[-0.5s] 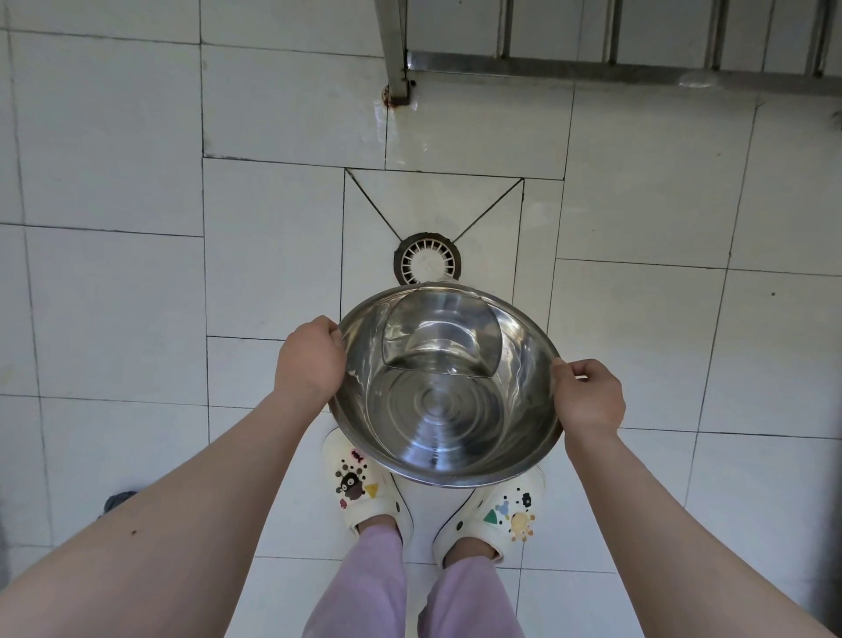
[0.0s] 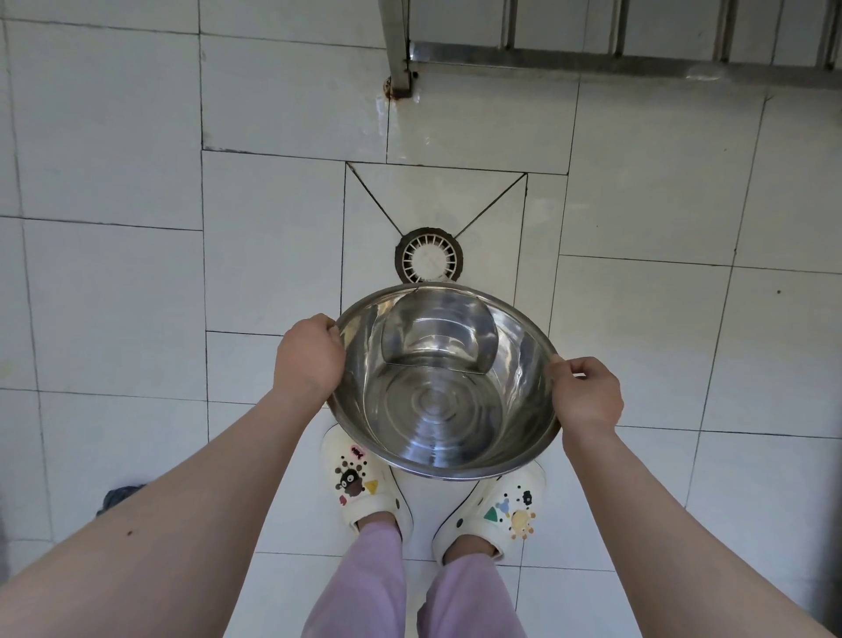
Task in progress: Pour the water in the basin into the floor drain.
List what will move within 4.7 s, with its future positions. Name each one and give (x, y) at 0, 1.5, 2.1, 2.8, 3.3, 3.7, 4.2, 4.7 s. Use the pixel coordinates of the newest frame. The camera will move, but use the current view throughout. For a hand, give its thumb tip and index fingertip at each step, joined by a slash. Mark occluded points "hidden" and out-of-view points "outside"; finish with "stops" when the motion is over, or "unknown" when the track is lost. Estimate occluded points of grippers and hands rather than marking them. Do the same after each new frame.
stainless steel basin: (442, 380) (434, 369) (432, 360) (434, 344) (423, 336) (417, 334) (430, 329) (479, 326)
left hand: (325, 321)/(330, 329) (307, 332)/(320, 348) (312, 326)/(304, 325) (323, 268)/(310, 297) (316, 215)/(322, 278) (326, 196)/(343, 259) (321, 206)/(321, 275) (324, 298)/(336, 291)
right hand: (562, 354)/(559, 373) (550, 357)/(536, 368) (540, 355)/(532, 365) (527, 367)/(536, 371) (513, 378)/(515, 374) (507, 383)/(506, 382) (521, 379)/(521, 382) (629, 348)/(608, 343)

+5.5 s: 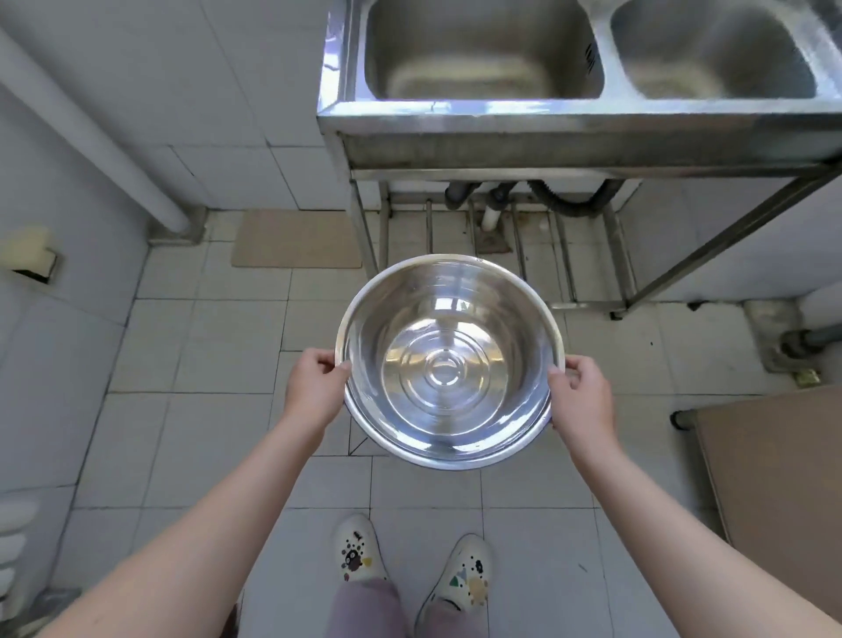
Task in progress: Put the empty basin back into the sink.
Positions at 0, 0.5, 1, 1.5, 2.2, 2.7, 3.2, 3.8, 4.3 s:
stainless steel basin: (449, 360) (524, 251) (605, 41) outside outside (489, 44) (484, 84) (484, 84) (476, 86)
left hand: (345, 360)/(344, 361) (336, 247)/(326, 246) (340, 56)/(328, 52) outside outside (420, 53)/(407, 41) (424, 104)/(412, 89) (420, 88)/(408, 52) (414, 103)/(388, 64)
right hand: (552, 367)/(550, 362) (720, 277)/(709, 247) outside outside outside (553, 49)/(558, 57) (549, 86)/(560, 82) (541, 103)/(569, 62) (540, 90)/(554, 44)

